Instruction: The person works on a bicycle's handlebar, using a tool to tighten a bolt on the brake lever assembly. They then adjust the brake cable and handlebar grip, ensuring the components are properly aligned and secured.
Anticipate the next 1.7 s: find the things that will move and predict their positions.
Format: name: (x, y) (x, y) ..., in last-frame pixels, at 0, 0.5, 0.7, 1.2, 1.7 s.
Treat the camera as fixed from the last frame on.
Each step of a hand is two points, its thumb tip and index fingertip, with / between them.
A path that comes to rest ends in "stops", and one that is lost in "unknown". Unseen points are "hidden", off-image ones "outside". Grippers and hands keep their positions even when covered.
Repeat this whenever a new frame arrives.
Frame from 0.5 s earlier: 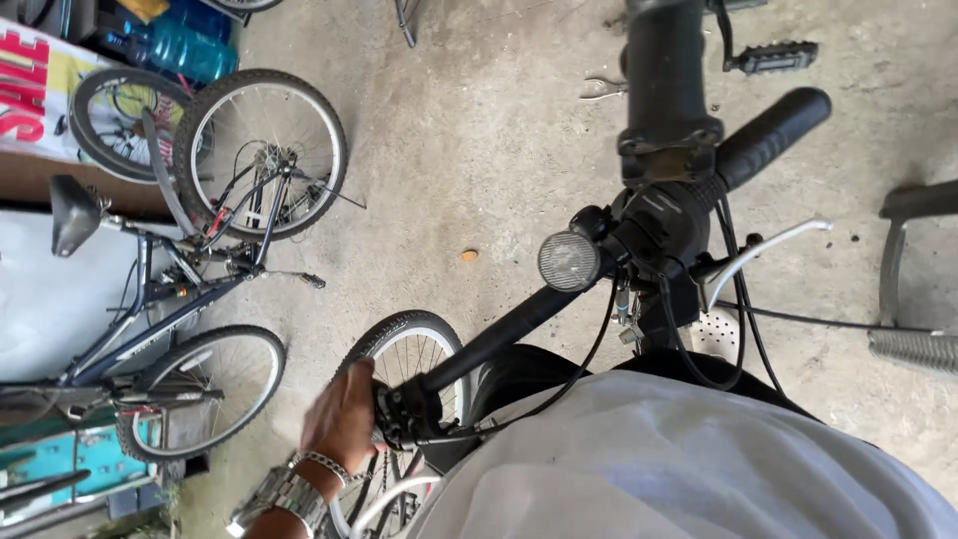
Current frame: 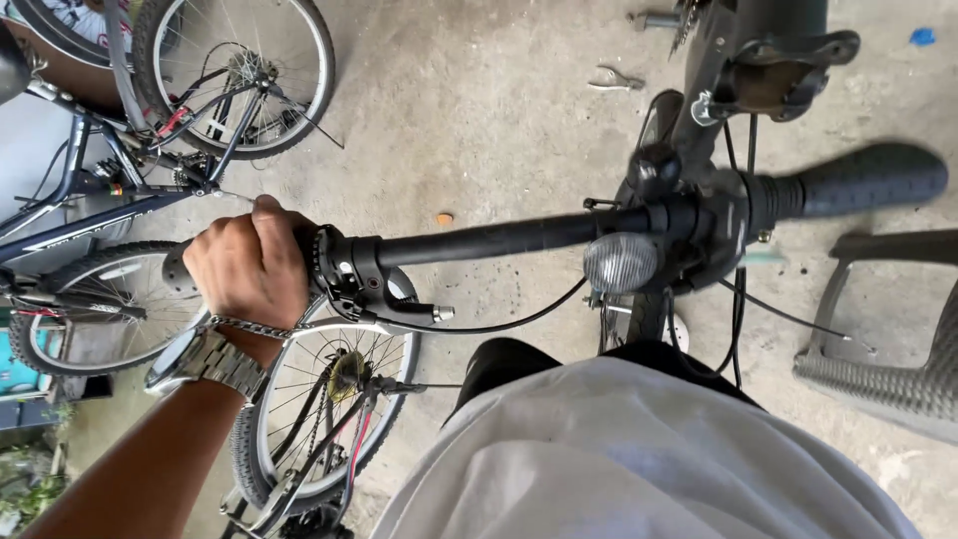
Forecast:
black bicycle handlebar with brake levers: (546, 234) (592, 335) (586, 293) (522, 393) (567, 473)
left hand: (262, 212)/(261, 223) (363, 228)/(354, 239) (405, 269)/(402, 263) (413, 354)/(411, 368) (480, 444)/(497, 401)

